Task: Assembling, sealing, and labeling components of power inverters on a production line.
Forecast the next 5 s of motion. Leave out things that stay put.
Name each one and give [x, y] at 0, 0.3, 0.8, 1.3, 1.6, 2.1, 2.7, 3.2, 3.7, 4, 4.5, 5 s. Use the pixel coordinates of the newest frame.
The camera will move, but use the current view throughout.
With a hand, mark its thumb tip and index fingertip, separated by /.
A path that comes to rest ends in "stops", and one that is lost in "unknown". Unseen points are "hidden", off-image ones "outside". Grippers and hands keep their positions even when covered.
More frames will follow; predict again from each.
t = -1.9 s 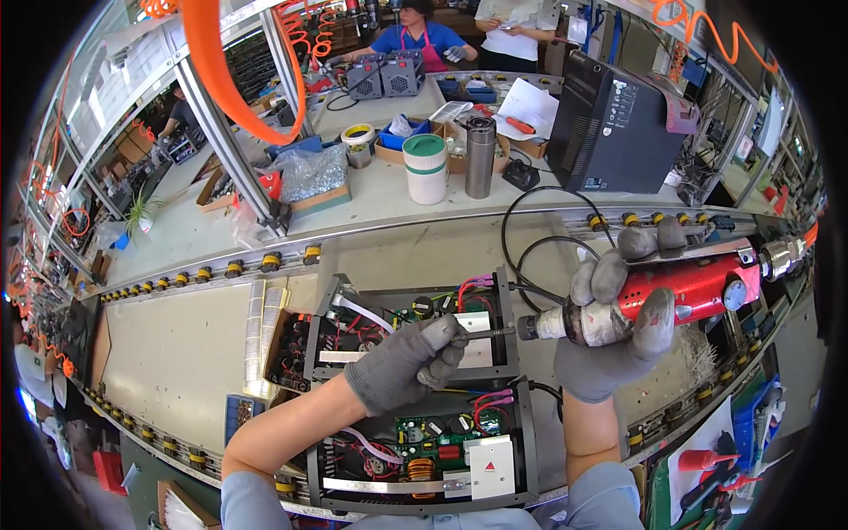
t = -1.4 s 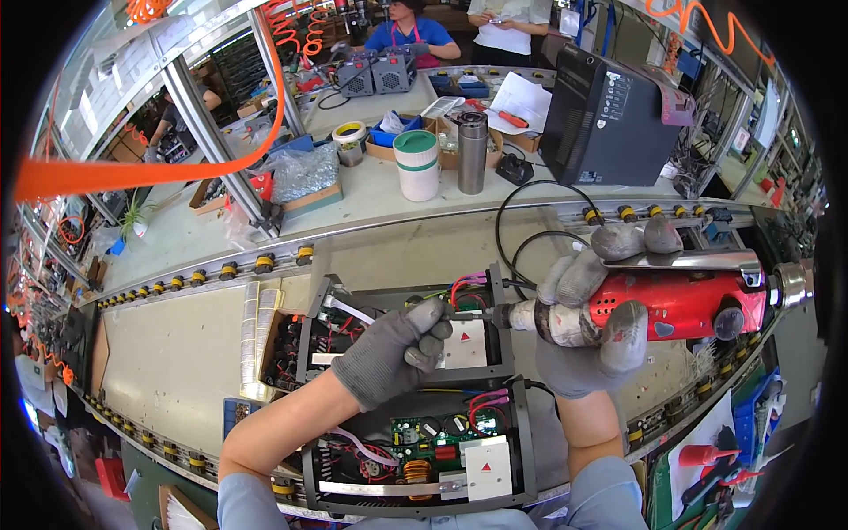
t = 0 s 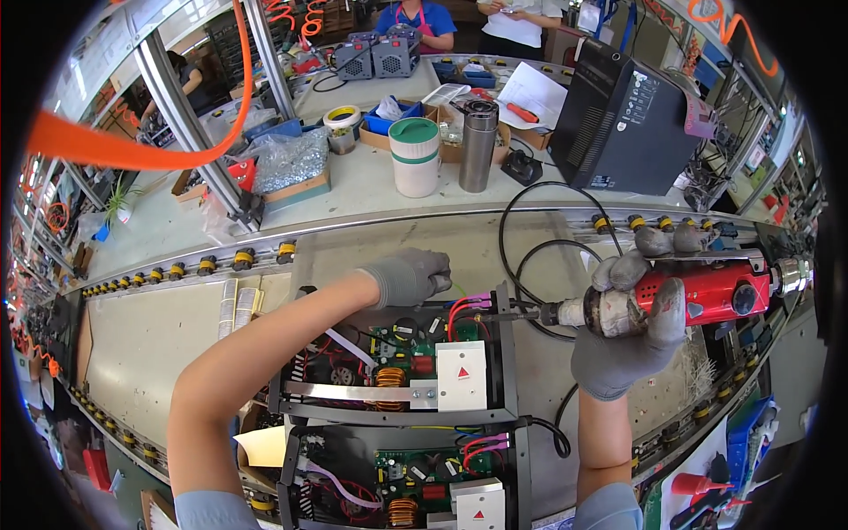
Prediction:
red pneumatic screwdriver: [676, 295] [657, 289] [642, 283] [629, 273] [619, 271] [581, 279] [540, 253] [516, 250] [516, 242] [509, 225] [710, 402] [707, 450]
gray power inverter: [395, 360] [395, 360] [395, 360] [395, 360] [395, 360] [395, 360] [395, 360] [395, 360] [395, 360] [398, 362] [404, 324] [416, 308]
left hand: [445, 286]/[444, 277] [445, 286]/[443, 292] [449, 276]/[445, 280] [450, 285]/[449, 291] [446, 300]/[438, 302] [454, 303]/[440, 309] [449, 306]/[437, 308] [445, 309]/[445, 306] [440, 309]/[441, 305] [440, 305]/[427, 300] [413, 381]/[413, 329] [457, 395]/[469, 386]
right hand: [673, 295]/[674, 232] [611, 293]/[635, 226] [585, 288]/[616, 237] [578, 275]/[599, 227] [554, 278]/[576, 223] [500, 293]/[547, 230] [467, 274]/[493, 233] [459, 274]/[487, 222] [460, 267]/[483, 226] [468, 252]/[489, 229] [717, 408]/[739, 312] [710, 462]/[738, 370]

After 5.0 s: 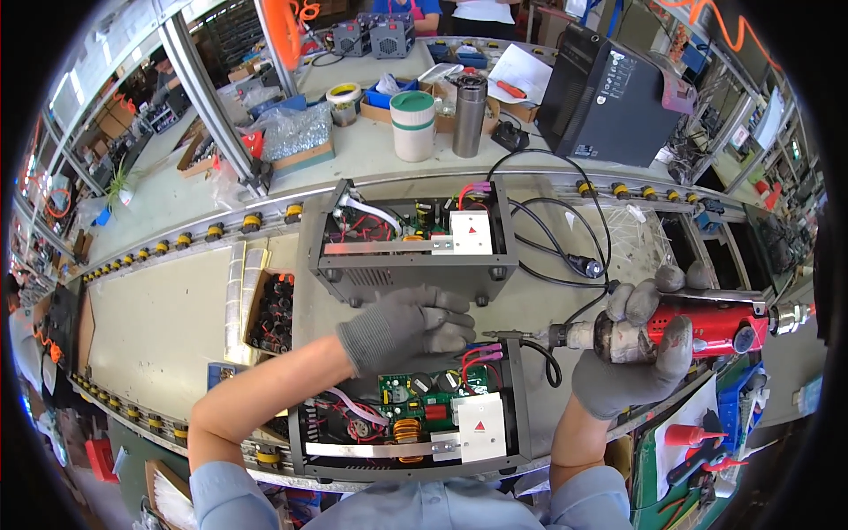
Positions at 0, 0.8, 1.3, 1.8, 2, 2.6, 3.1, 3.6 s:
red pneumatic screwdriver: [678, 330] [661, 329] [665, 336] [650, 328] [652, 335] [621, 349] [668, 332] [655, 353]
left hand: [451, 312]/[462, 308] [441, 310]/[449, 337] [434, 298]/[442, 320] [438, 304]/[436, 338] [440, 308]/[438, 336] [434, 291]/[442, 311] [434, 326]/[440, 309] [426, 339]/[424, 336]
right hand: [682, 333]/[693, 262] [655, 335]/[670, 258] [667, 344]/[679, 270] [636, 334]/[649, 257] [633, 341]/[648, 261] [549, 350]/[574, 285] [656, 332]/[678, 264] [652, 362]/[667, 291]

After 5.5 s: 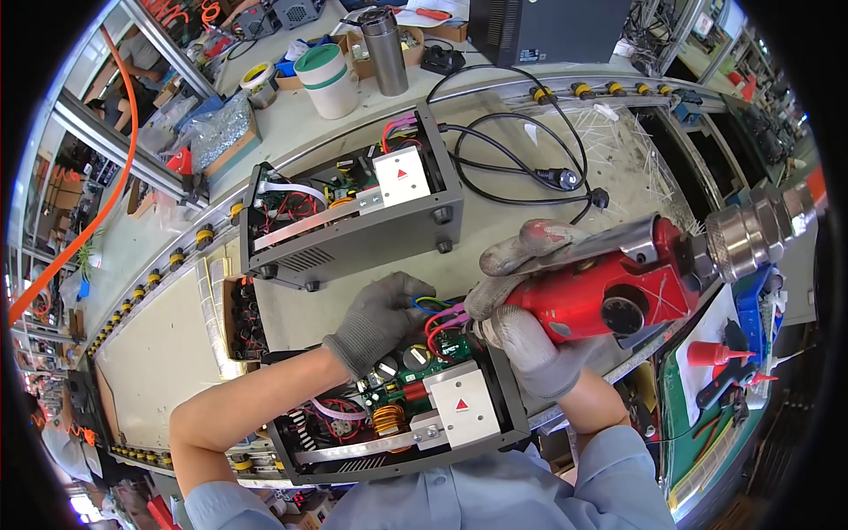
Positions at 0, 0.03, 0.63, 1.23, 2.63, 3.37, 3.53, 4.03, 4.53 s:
red pneumatic screwdriver: [590, 297] [587, 297] [520, 275] [501, 272] [662, 133] [474, 140] [520, 172] [581, 380] [565, 320]
gray power inverter: [348, 205] [348, 205] [348, 205] [348, 205] [348, 205] [344, 227] [335, 228] stops
gray power inverter: [395, 400] [395, 400] [395, 400] [395, 400] [395, 400] [395, 400] [395, 400] [406, 364] [385, 367]
left hand: [427, 313]/[429, 295] [427, 313]/[428, 295] [427, 313]/[431, 292] [425, 316]/[424, 298] [276, 270]/[272, 247] [256, 252]/[275, 265] [242, 289]/[265, 279] [353, 455]/[315, 398] [283, 415]/[284, 394]
right hand: [481, 331]/[519, 237] [479, 331]/[518, 237] [427, 312]/[444, 272] [420, 314]/[433, 256] [594, 172]/[584, 96] [478, 179]/[474, 158] [512, 214]/[505, 180] [556, 420]/[558, 354] [543, 356]/[542, 304]

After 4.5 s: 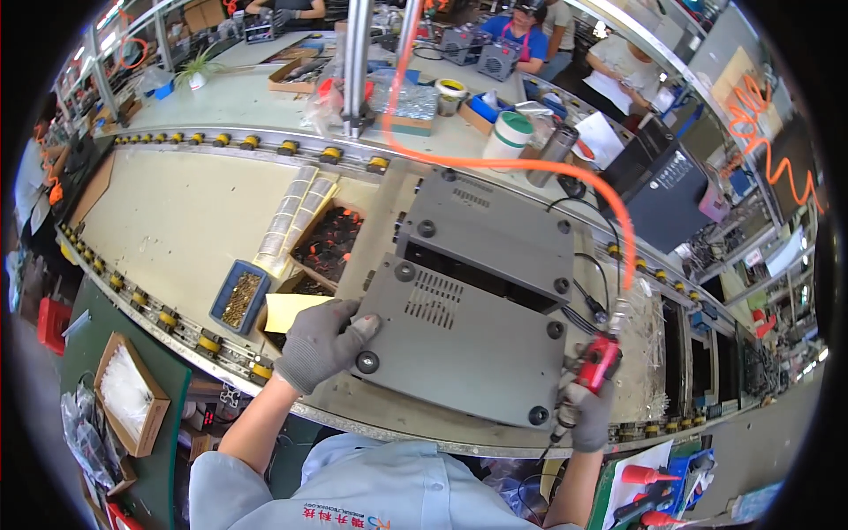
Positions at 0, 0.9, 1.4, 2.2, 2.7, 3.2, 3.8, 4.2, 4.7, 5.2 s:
red pneumatic screwdriver: [592, 374] [591, 352] [591, 355] [586, 358] [638, 354] [641, 354] [671, 330] [709, 264] [690, 246] [693, 251]
gray power inverter: [461, 344] [475, 358] stops
left hand: [376, 322]/[363, 311] [245, 294]/[245, 291] [313, 356]/[307, 349] [292, 316]/[308, 317] [295, 315]/[311, 317] [319, 346]/[315, 329] [269, 299]/[282, 303] [480, 208]/[491, 232] [549, 227]/[537, 261] [546, 224]/[534, 255]
right hand: [570, 390]/[581, 360] [608, 334]/[580, 326] [608, 346]/[581, 330] [607, 346]/[584, 331] [654, 344]/[638, 312] [657, 345]/[642, 315] [687, 324]/[675, 287] [726, 255]/[719, 224] [702, 243]/[702, 211] [707, 255]/[706, 212]

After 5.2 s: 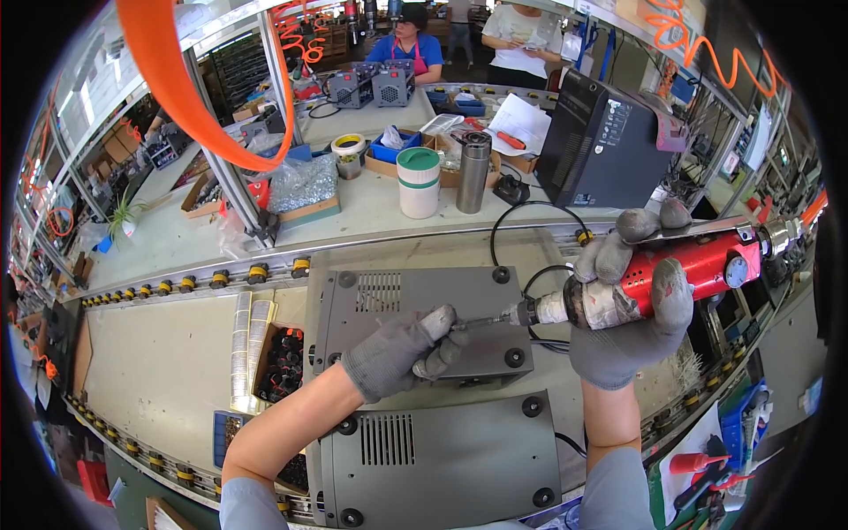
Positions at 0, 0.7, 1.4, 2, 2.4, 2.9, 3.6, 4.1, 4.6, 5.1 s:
red pneumatic screwdriver: [660, 278] [638, 253] [588, 211] [570, 196] [559, 191] [540, 229] [420, 232] [374, 202] [331, 193] [315, 200]
left hand: [450, 309]/[456, 341] [450, 307]/[460, 330] [436, 318]/[448, 310] [439, 309]/[449, 314] [435, 306]/[444, 305] [368, 319]/[389, 338] [342, 331]/[366, 349] [281, 343]/[299, 328] [301, 369]/[309, 350] [280, 369]/[308, 366]
right hand: [683, 285]/[665, 199] [630, 254]/[611, 183] [548, 218]/[553, 186] [523, 218]/[526, 193] [516, 213]/[517, 187] [512, 246]/[478, 113] [359, 245]/[384, 139] [329, 229]/[335, 176] [295, 223]/[300, 192] [283, 241]/[289, 212]

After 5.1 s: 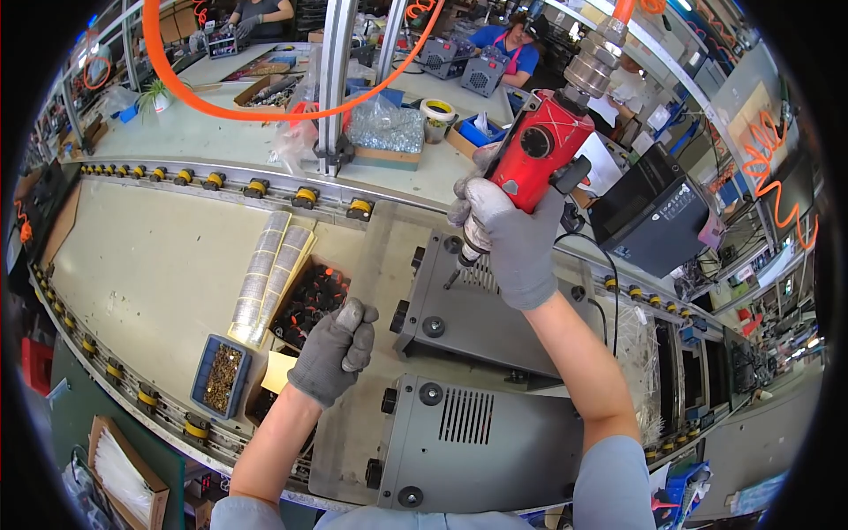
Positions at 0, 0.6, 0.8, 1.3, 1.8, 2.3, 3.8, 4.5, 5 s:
red pneumatic screwdriver: [526, 166] [699, 293] [712, 456] [705, 522] [694, 508] [612, 426] [608, 418] [560, 411] [551, 429]
left hand: [348, 315]/[374, 319] [376, 361]/[403, 367] [402, 428]/[428, 437] [430, 468]/[441, 471] [413, 442]/[435, 449] [321, 411]/[338, 386] [332, 415]/[347, 388] [330, 413]/[348, 404] [340, 435]/[357, 420]
right hand: [469, 185]/[480, 159] [726, 294]/[675, 166] [737, 470]/[756, 340] outside/[759, 434] outside/[729, 406] [544, 458]/[547, 355] [534, 458]/[527, 345] [457, 442]/[475, 362] [447, 449]/[465, 379]

